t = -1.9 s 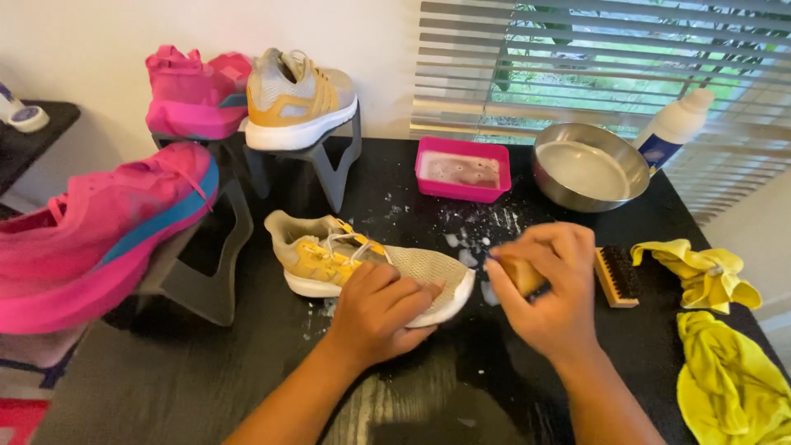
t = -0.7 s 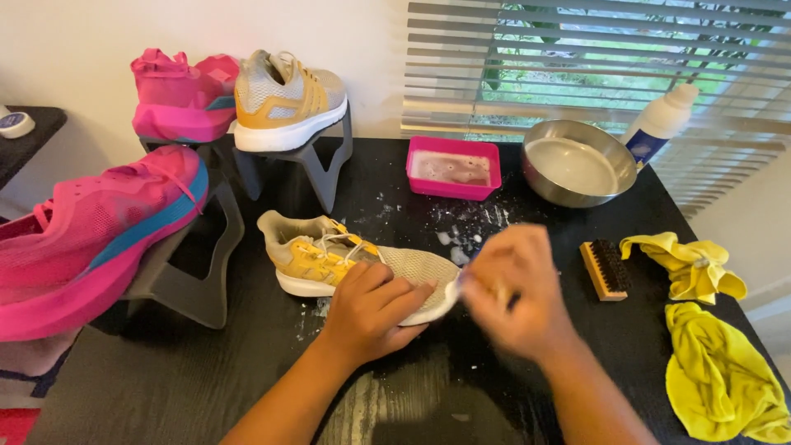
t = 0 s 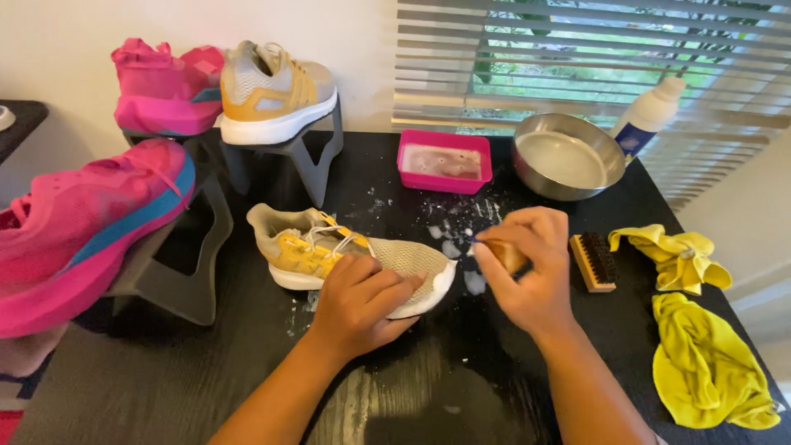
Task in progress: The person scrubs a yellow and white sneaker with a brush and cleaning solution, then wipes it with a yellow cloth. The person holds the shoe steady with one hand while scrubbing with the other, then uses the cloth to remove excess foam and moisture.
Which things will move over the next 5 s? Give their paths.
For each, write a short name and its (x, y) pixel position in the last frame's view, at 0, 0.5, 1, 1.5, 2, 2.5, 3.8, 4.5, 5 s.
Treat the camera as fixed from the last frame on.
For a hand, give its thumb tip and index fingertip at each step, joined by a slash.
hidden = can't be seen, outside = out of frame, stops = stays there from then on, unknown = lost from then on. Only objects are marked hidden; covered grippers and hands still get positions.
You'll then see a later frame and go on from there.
wooden brush with blue bristles: (501, 255) (464, 297) (493, 265) (458, 290) (488, 268) (447, 292) (477, 281) (469, 291) (491, 265)
left hand: (425, 306)/(418, 279) (427, 301)/(419, 282) (424, 294)/(420, 276) (422, 293)/(418, 275) (413, 285)/(411, 266) (414, 309)/(413, 263) (429, 300)/(423, 282) (430, 306)/(426, 276) (430, 299)/(427, 284)
right hand: (477, 245)/(480, 239) (427, 328)/(435, 308) (469, 257)/(474, 250) (424, 321)/(436, 311) (443, 279)/(480, 275) (396, 320)/(428, 311) (477, 304)/(463, 286) (451, 312)/(450, 295) (483, 267)/(479, 268)

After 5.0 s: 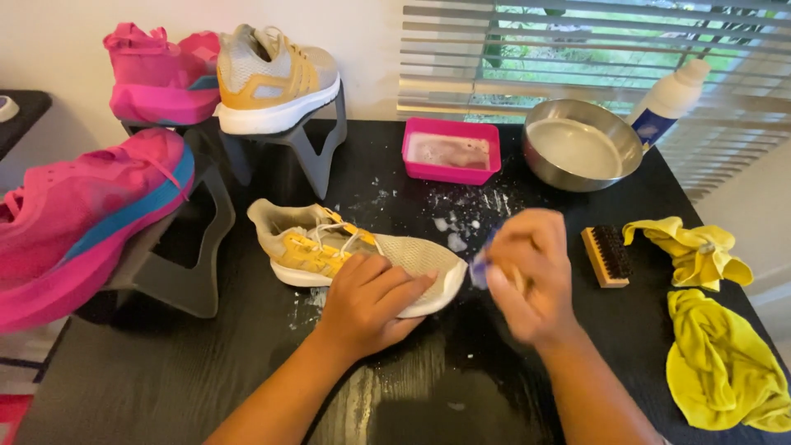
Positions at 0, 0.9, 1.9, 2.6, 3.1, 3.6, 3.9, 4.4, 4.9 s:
wooden brush with blue bristles: (498, 263) (488, 266) (499, 256) (495, 273) (472, 294) (505, 251) (498, 253) (480, 265) (503, 280)
left hand: (433, 297)/(430, 282) (420, 288)/(443, 264) (427, 296)/(430, 275) (422, 290)/(423, 267) (429, 305)/(429, 271) (429, 299)/(431, 282) (429, 303)/(427, 289) (427, 310)/(416, 301) (410, 306)/(412, 281)
right hand: (490, 266)/(486, 266) (477, 264)/(469, 254) (473, 260)/(481, 254) (447, 283)/(490, 264) (439, 327)/(466, 301) (478, 256)/(509, 228) (479, 257)/(505, 228) (482, 259)/(480, 244) (480, 281)/(505, 267)

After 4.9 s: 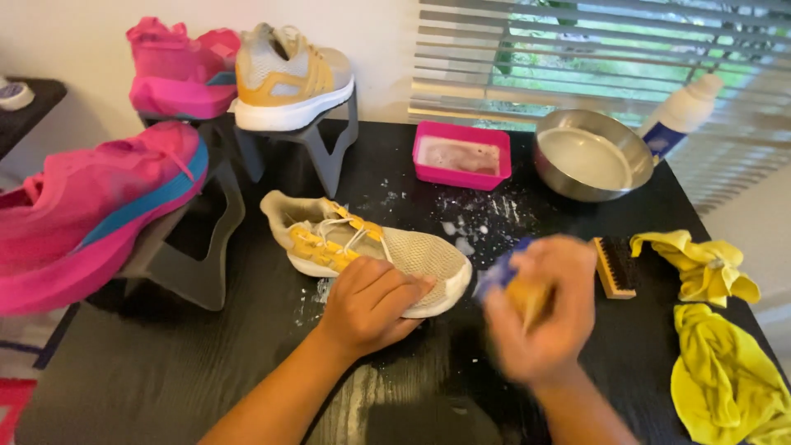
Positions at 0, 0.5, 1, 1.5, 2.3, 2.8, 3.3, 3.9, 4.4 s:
wooden brush with blue bristles: (518, 284) (491, 287) (502, 290) (485, 284) (521, 282) (498, 284) (517, 275) (506, 265) (502, 265)
left hand: (424, 306)/(425, 282) (438, 304)/(435, 274) (434, 282)/(437, 268) (434, 285)/(439, 270) (437, 286)/(443, 276) (443, 293)/(439, 283) (446, 298)/(440, 286) (445, 307)/(442, 292) (442, 301)/(439, 285)
right hand: (494, 284)/(520, 271) (450, 309)/(471, 286) (455, 316)/(492, 291) (439, 296)/(466, 280) (481, 293)/(510, 293) (463, 303)/(483, 292) (493, 274)/(503, 268) (500, 250)/(497, 253) (487, 259)/(487, 269)

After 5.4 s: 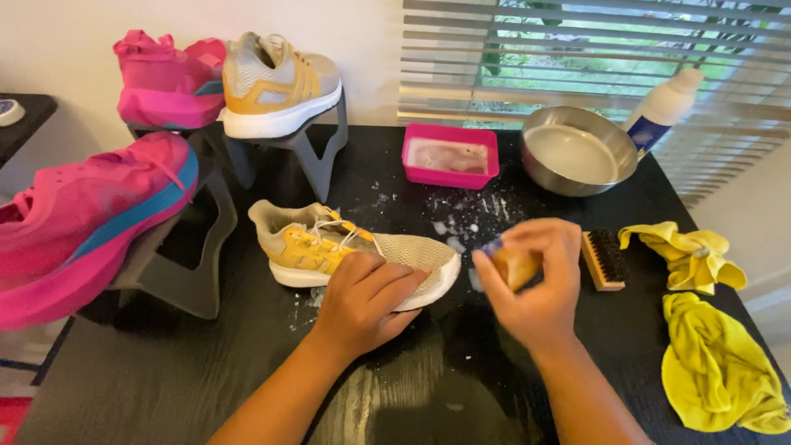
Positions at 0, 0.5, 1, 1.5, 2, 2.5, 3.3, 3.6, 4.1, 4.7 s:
wooden brush with blue bristles: (513, 262) (449, 308) (485, 278) (468, 283) (515, 260) (482, 284) (499, 265) (493, 260) (478, 267) (477, 304)
left hand: (428, 300)/(423, 273) (427, 307)/(425, 272) (422, 290)/(421, 267) (420, 280)/(422, 270) (424, 289)/(426, 275) (428, 295)/(426, 285) (430, 299)/(431, 283) (426, 302)/(428, 287) (424, 311)/(428, 295) (426, 310)/(426, 284)
right hand: (480, 254)/(510, 250) (408, 330)/(439, 315) (445, 282)/(478, 277) (436, 283)/(459, 293) (483, 260)/(509, 259) (453, 297)/(471, 284) (483, 257)/(490, 259) (477, 257)/(481, 259) (490, 259)/(473, 267) (450, 322)/(460, 302)

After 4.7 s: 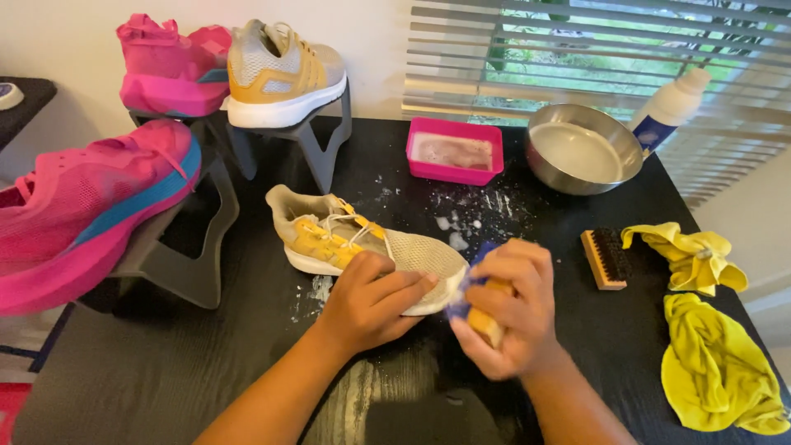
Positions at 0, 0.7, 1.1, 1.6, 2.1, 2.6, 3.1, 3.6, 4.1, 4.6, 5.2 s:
wooden brush with blue bristles: (483, 299) (498, 276) (516, 261) (460, 304) (495, 271) (522, 266) (473, 289) (517, 264) (495, 281) (508, 253) (497, 260)
left hand: (430, 304)/(431, 278) (428, 297)/(431, 273) (430, 286)/(429, 274) (433, 305)/(434, 266) (425, 279)/(428, 262) (427, 283)/(432, 267) (430, 287)/(430, 267) (428, 283)/(432, 270) (436, 293)/(437, 284) (430, 285)/(431, 274) (432, 289)/(431, 276)
right hand: (455, 317)/(466, 297) (464, 286)/(477, 274) (483, 255)/(499, 255) (411, 325)/(423, 325) (449, 270)/(459, 269) (470, 265)/(479, 269) (429, 303)/(427, 311) (472, 268)/(479, 261) (471, 300)/(467, 276) (495, 239)/(488, 234) (481, 260)/(477, 252)

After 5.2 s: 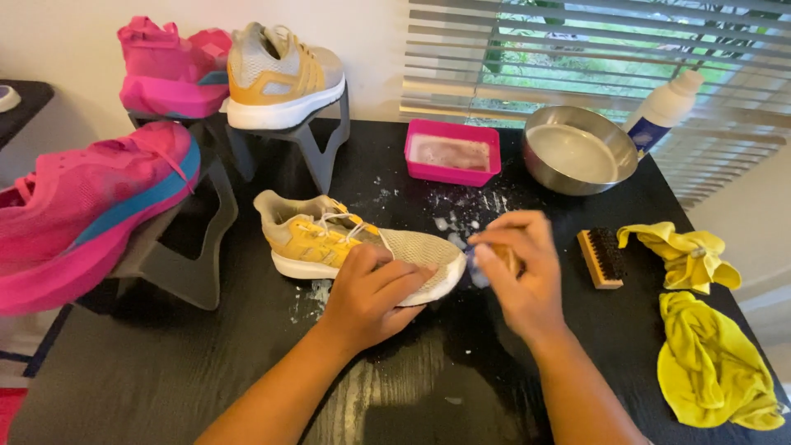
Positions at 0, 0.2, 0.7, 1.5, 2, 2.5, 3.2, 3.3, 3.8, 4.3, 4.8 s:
wooden brush with blue bristles: (497, 258) (503, 270) (510, 251) (496, 281) (491, 275) (525, 264) (531, 243) (532, 242) (511, 255) stops
right hand: (481, 258)/(477, 251) (495, 287)/(481, 269) (483, 250)/(479, 237) (465, 301)/(464, 278) (443, 289)/(481, 265) (505, 281)/(534, 241) (505, 236)/(524, 217) (515, 233)/(529, 217) (492, 255)/(508, 224) stops

